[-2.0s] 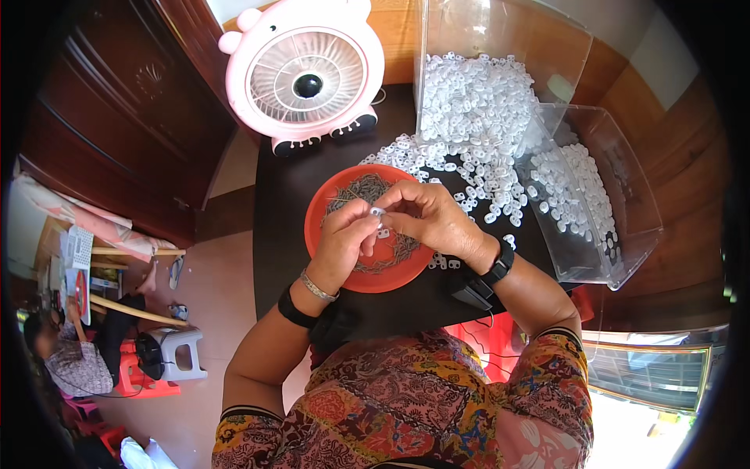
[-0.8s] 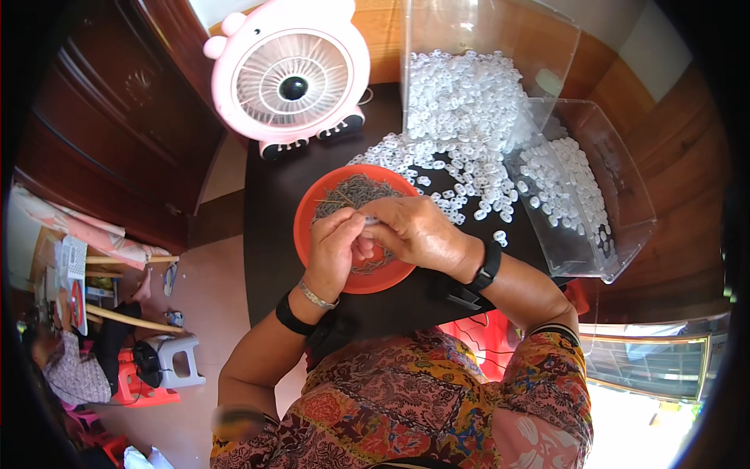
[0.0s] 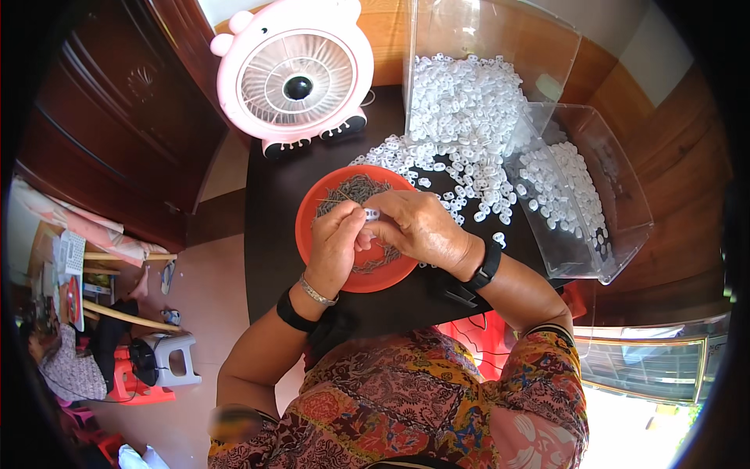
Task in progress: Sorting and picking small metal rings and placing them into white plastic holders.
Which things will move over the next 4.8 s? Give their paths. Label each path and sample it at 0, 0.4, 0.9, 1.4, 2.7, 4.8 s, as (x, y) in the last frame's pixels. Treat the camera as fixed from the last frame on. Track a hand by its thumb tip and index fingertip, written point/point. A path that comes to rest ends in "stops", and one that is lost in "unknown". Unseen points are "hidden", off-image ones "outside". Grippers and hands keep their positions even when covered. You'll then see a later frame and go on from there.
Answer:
white plastic holder base: (372, 233) (372, 233) (372, 233) (372, 233) (355, 205) (348, 203)
left hand: (360, 210)/(368, 225) (361, 218)/(368, 236) (355, 209)/(366, 223) (339, 198)/(352, 209) (354, 209)/(358, 219) (346, 203)/(352, 214)
right hand: (371, 227)/(376, 214) (373, 233)/(379, 226) (465, 134)/(472, 113) (388, 230)/(383, 220) (384, 217)/(378, 208) (374, 239)/(373, 234)

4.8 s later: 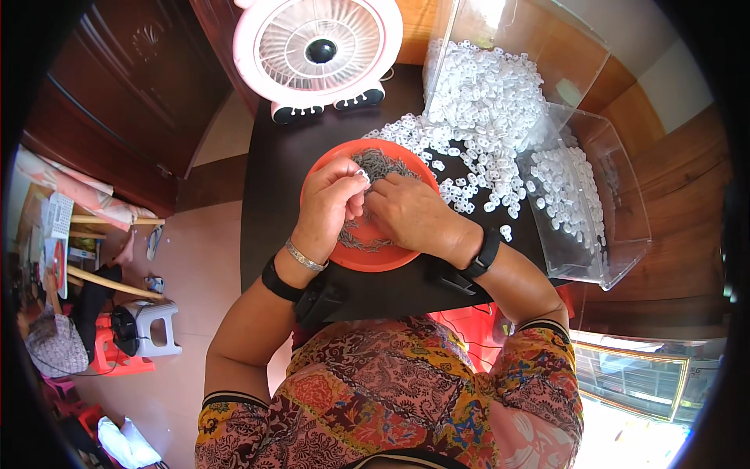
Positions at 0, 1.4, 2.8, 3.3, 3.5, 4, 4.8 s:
white plastic holder base: (362, 176) (379, 187) (380, 190) (380, 188) (374, 185) stops
left hand: (360, 175)/(365, 188) (376, 187)/(376, 202) (380, 194)/(378, 209) (381, 192)/(381, 207) (374, 188)/(374, 200) (375, 188)/(374, 200) (368, 182)/(377, 195)
right hand: (381, 216)/(380, 211) (394, 175)/(390, 180) (386, 187)/(390, 198) (391, 187)/(398, 193) (438, 140)/(440, 141) (451, 155)/(452, 151) (391, 189)/(380, 183)

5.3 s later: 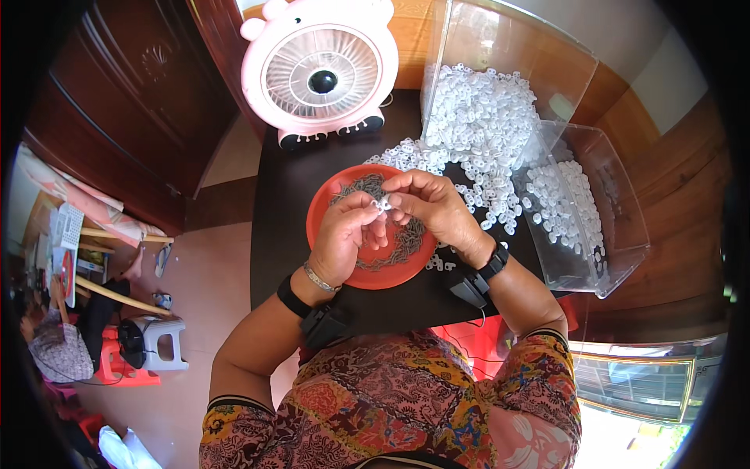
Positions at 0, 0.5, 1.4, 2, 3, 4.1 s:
right hand: (391, 203)/(386, 198) (394, 207)/(392, 204) (397, 199)/(394, 196) (393, 207)/(390, 202) (379, 234)/(378, 208) (384, 217)/(382, 199)

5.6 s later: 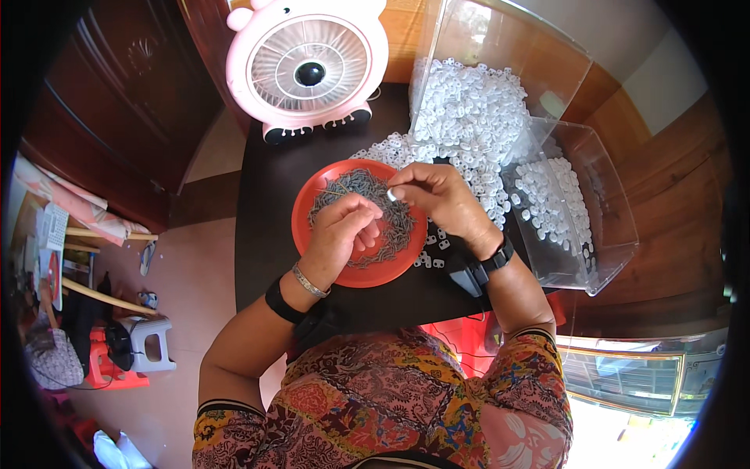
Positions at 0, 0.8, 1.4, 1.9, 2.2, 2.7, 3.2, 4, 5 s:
white plastic holder base: (391, 195) (350, 200) (351, 197) (358, 201) (368, 209) (371, 212) (371, 214) (372, 214) hidden
left hand: (368, 211)/(378, 218) (348, 200)/(354, 215) (349, 202)/(352, 212) (355, 204)/(357, 216) (365, 212)/(368, 226) (368, 216)/(370, 228) stops
right hand: (397, 193)/(393, 191) (381, 222)/(379, 215) (383, 219)/(383, 215) (380, 205)/(388, 203) (381, 197)/(390, 207) (380, 197)/(387, 205) (377, 202)/(384, 207) (377, 204)/(386, 209) (371, 210)/(382, 215)

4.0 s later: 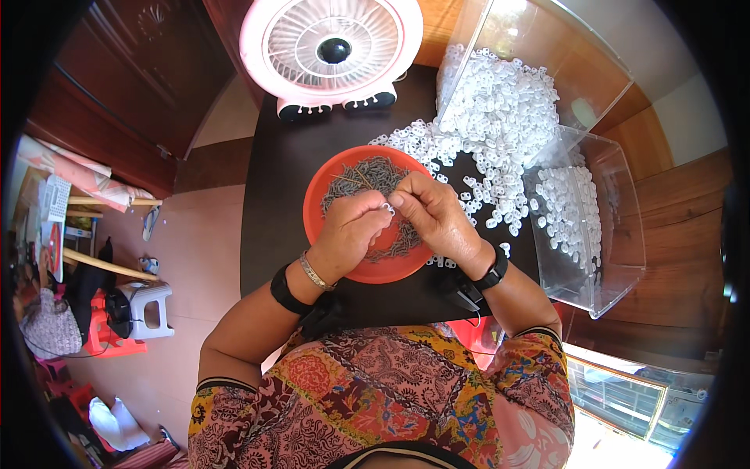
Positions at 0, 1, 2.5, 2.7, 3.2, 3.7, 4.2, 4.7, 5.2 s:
white plastic holder base: (389, 208) hidden (370, 193) (370, 191) (369, 192) (372, 194) (384, 209) (398, 230) (400, 227)
left hand: (386, 212)/(383, 227) (386, 214)/(385, 224) (369, 196)/(368, 211) (365, 192)/(365, 208) (365, 193)/(365, 208) (367, 195)/(367, 210) (380, 211)/(378, 224) (396, 231)/(391, 242) (396, 231)/(392, 242)
right hand: (395, 197)/(404, 203) (389, 203)/(399, 208) (429, 191)/(433, 180) (440, 180)/(440, 174) (427, 199)/(424, 174) (459, 166)/(454, 158) (481, 162)/(481, 156) (501, 222)/(519, 192) (467, 211)/(492, 177)

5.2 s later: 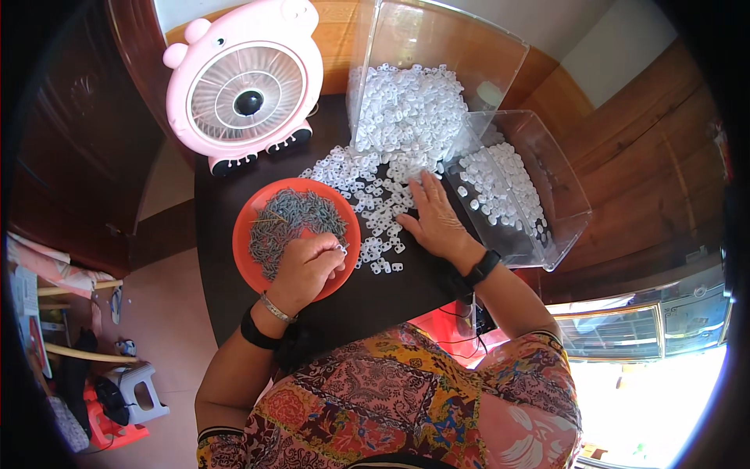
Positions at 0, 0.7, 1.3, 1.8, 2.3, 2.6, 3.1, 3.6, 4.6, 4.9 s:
white plastic holder base: (341, 249) (345, 253) (353, 259) (336, 243) (328, 236) (318, 229) (308, 226) (317, 229) stops
white plastic holder cap: hidden hidden hidden (397, 228) (355, 209) (320, 218) (316, 221) (327, 210) (318, 223) (318, 223)
left hand: (339, 253)/(338, 264) (340, 257)/(340, 269) (350, 263)/(348, 273) (333, 245)/(336, 256) (324, 240)/(329, 251) (315, 233)/(324, 242) (304, 229)/(318, 238) (315, 233)/(317, 244) stops
right hand: (402, 218)/(416, 179) (441, 216)/(445, 202) (410, 217)/(412, 210) (401, 232)/(403, 224) (360, 212)/(351, 203) (328, 217)/(320, 208) (327, 224)/(318, 212) (336, 210)/(331, 205) (327, 230)/(322, 223) (326, 239)/(320, 221)

